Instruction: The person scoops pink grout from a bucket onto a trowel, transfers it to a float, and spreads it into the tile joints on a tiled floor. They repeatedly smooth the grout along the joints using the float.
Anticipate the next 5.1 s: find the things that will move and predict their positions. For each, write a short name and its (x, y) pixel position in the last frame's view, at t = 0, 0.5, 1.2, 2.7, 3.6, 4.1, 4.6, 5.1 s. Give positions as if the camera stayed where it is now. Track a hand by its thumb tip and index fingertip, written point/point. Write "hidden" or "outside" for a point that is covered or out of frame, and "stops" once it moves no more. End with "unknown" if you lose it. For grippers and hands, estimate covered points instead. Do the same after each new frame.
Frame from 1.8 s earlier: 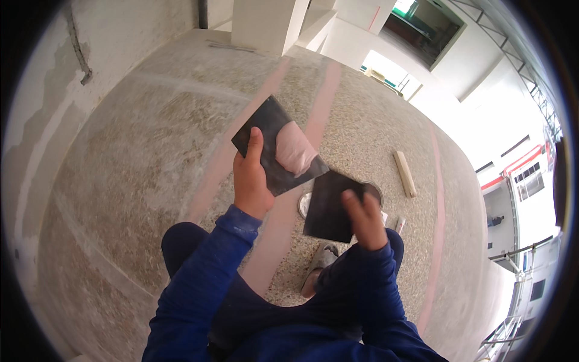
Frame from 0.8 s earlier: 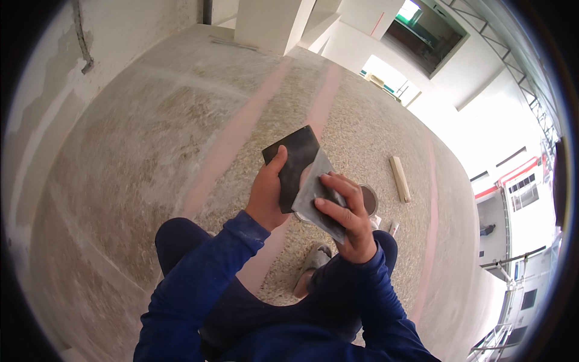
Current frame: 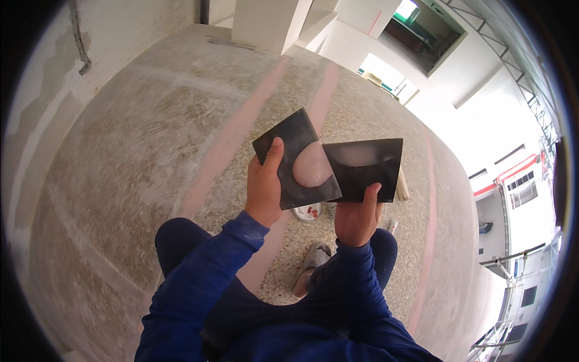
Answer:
dark metal scraper plate with pink putty: (297, 161) (285, 153) (302, 175) (183, 222) (92, 303) (97, 309) (94, 340) (93, 356)
dark metal scraper blade: (364, 170) (352, 197) (352, 149) (238, 197) (138, 269) (88, 265) (99, 346) (71, 288)
left hand: (276, 140)/(289, 137) (266, 131)/(280, 129) (288, 149)/(303, 153) (138, 212)/(169, 190) (74, 318)/(78, 287) (76, 317)/(81, 287) (84, 349)/(78, 328) outside/(80, 351)
right hand: (378, 183)/(372, 162) (367, 187)/(356, 182) (359, 182)/(330, 176) (273, 205)/(226, 211) (124, 250)/(122, 246) (76, 246)/(77, 244) (115, 337)/(99, 359) (86, 284)/(68, 300)

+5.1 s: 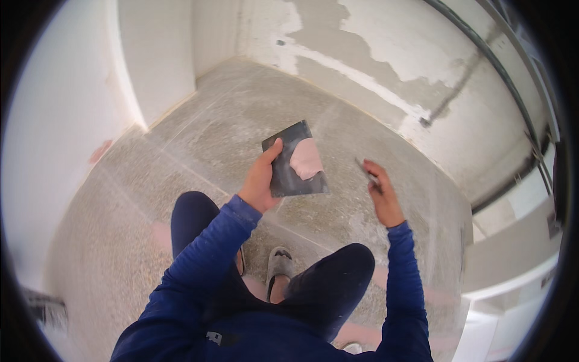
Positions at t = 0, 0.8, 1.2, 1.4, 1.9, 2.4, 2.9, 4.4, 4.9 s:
dark metal scraper plate with pink putty: (295, 161) (251, 162) (193, 162) (181, 181) (188, 191) (195, 202) (194, 202) (218, 206) (206, 212)
dark metal scraper blade: (367, 175) (282, 161) (256, 194) (250, 202) (255, 204) (275, 215) (273, 210) (302, 230) (271, 215)
left hand: (278, 140)/(296, 144) (240, 149)/(247, 152) (179, 158)/(185, 157) (165, 177)/(171, 174) (172, 186)/(178, 184) (180, 196)/(185, 194) (179, 198)/(185, 195) (205, 197)/(209, 197) (191, 203)/(197, 202)
right hand: (368, 192)/(359, 167) (294, 169)/(269, 172) (267, 188)/(251, 195) (260, 196)/(247, 202) (263, 208)/(249, 209) (283, 222)/(268, 220) (278, 217)/(263, 214) (310, 237)/(294, 236) (277, 223)/(264, 216)

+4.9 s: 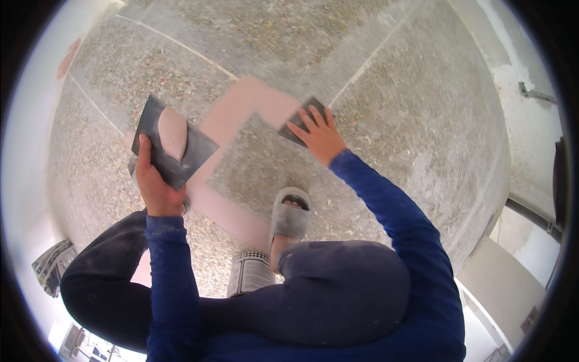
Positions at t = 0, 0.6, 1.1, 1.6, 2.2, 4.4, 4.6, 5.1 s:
dark metal scraper plate with pink putty: (174, 142) (178, 140) (169, 140) (176, 137) (211, 141) hidden hidden (30, 272)
dark metal scraper blade: (304, 122) (334, 137) (276, 103) (310, 124) (355, 164) (366, 167) (377, 179) (396, 201)
left hand: (141, 137)/(157, 125) (145, 136)/(162, 124) (139, 140)/(154, 125) (142, 135)/(158, 122) (179, 131)/(197, 120) unknown
right hand: (311, 137)/(292, 123) (340, 150)/(322, 138) (285, 114)/(261, 105) (318, 136)/(293, 129) (361, 179)/(340, 170) (369, 181)/(351, 171) (380, 195)/(364, 184) (392, 210)/(381, 198)

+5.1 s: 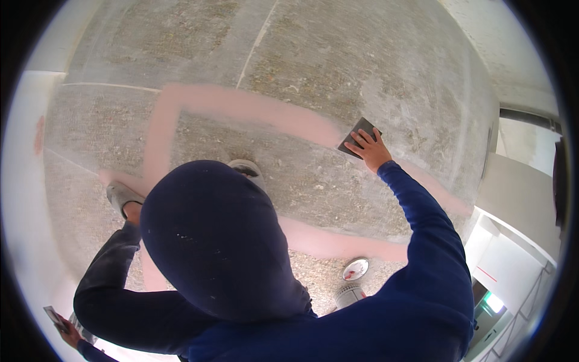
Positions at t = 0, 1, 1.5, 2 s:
dark metal scraper blade: (359, 138) (335, 134) (367, 153) (316, 99)
right hand: (360, 150)/(341, 141) (344, 149)/(321, 144) (374, 165)/(354, 157) (328, 107)/(309, 95)

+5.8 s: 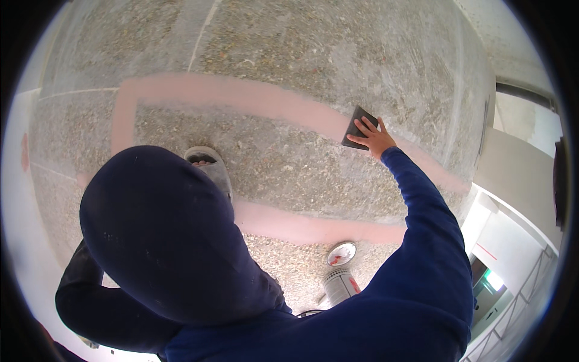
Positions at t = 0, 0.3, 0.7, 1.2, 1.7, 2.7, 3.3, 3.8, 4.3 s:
dark metal scraper plate with pink putty: hidden hidden (95, 122) (78, 108) hidden (19, 239) (22, 244) (31, 249) (30, 255)
dark metal scraper blade: (361, 129) (368, 140) (154, 80) (201, 103) (371, 142) (302, 102) (229, 84) (169, 82) (130, 92)
right hand: (373, 142)/(349, 136) (376, 153)/(356, 139) (172, 104)/(135, 79) (229, 116)/(195, 106) (369, 145)/(369, 136) (293, 107)/(311, 100) (216, 93)/(240, 82) (155, 91)/(181, 79) (123, 97)/(136, 81)

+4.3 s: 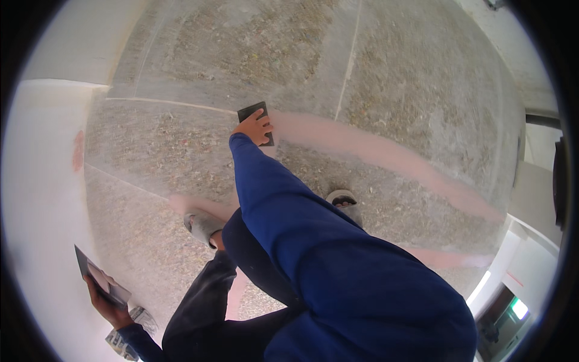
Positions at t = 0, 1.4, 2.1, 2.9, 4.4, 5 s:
dark metal scraper plate with pink putty: (101, 279) (78, 264) (83, 243) (99, 272) (71, 256) (87, 265)
dark metal scraper blade: (256, 122) (426, 167) (393, 149) (280, 117) (408, 163) (314, 132)
left hand: (86, 276)/(90, 262) (78, 260)/(60, 240) (68, 246)/(78, 230) (81, 271)/(86, 256) (61, 260)/(63, 247) (72, 266)/(79, 251)
right hand: (248, 125)/(264, 112) (422, 171)/(426, 165) (387, 155)/(398, 150) (275, 124)/(291, 116) (403, 167)/(411, 161) (303, 139)/(323, 128)

